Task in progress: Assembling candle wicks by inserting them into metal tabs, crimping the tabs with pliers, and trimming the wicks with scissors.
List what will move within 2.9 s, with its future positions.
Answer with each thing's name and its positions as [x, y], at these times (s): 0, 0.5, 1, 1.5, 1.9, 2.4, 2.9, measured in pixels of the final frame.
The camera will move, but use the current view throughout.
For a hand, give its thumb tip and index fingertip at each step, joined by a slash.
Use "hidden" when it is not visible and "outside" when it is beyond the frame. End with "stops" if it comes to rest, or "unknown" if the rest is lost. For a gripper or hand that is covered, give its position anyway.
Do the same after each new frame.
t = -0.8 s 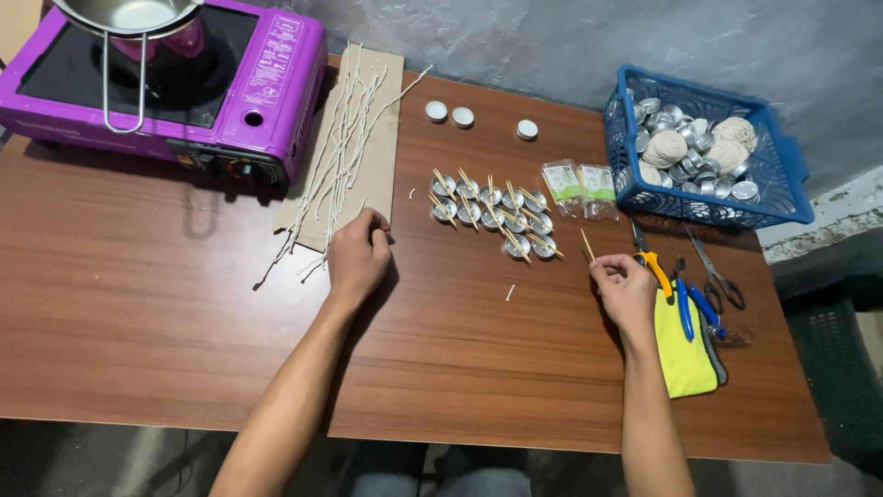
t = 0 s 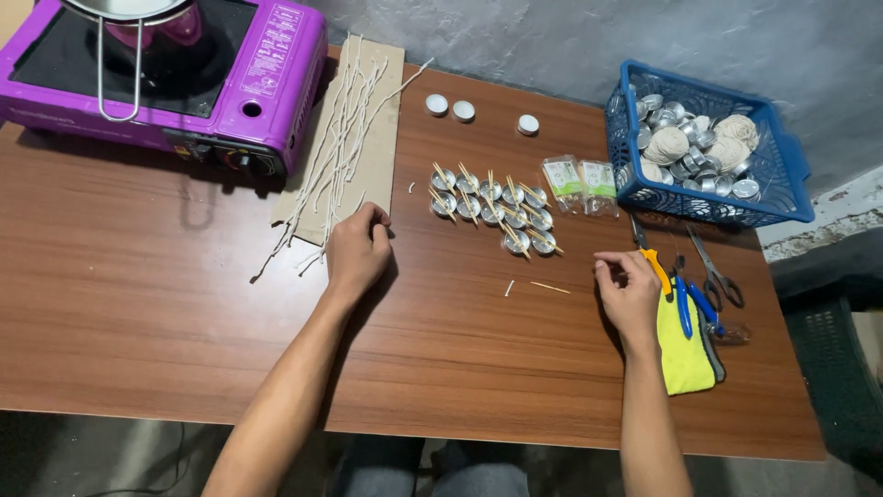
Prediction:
wooden toothpick: hidden hidden hidden hidden [591, 217] [546, 281] [541, 283]
right hand: [604, 265]/[597, 257] [585, 215]/[574, 207] [575, 209]/[575, 206] [575, 205]/[579, 205] [604, 230]/[608, 230] [568, 289]/[569, 287] [554, 294]/[556, 290]

